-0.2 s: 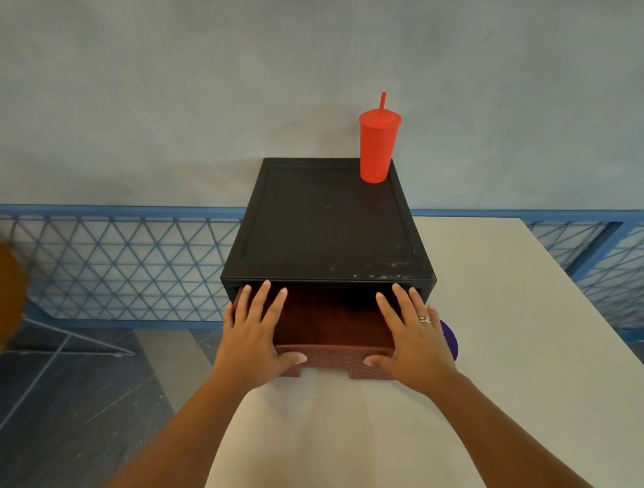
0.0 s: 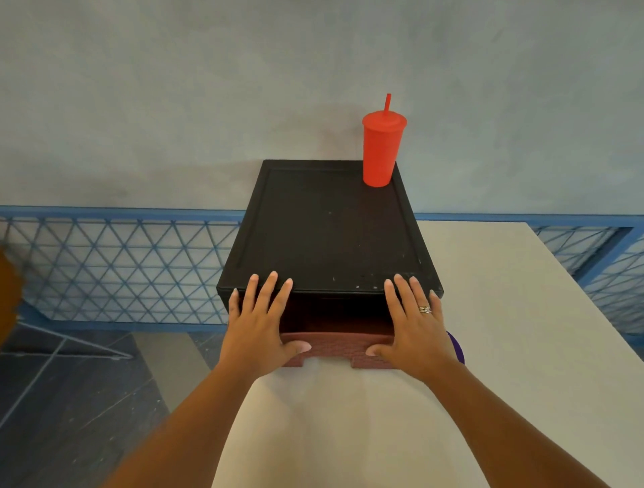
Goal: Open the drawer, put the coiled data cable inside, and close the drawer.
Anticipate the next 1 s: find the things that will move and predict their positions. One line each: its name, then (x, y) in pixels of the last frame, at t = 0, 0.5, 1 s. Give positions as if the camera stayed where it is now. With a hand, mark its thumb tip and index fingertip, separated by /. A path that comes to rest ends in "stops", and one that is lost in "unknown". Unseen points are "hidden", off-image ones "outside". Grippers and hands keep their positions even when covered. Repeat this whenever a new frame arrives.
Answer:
reddish-brown plastic drawer: (334, 343) (331, 310) (330, 311)
left hand: (312, 342)/(287, 278) (299, 305)/(283, 278) (297, 305)/(281, 278)
right hand: (362, 345)/(383, 280) (373, 296)/(387, 283) (371, 307)/(386, 281)

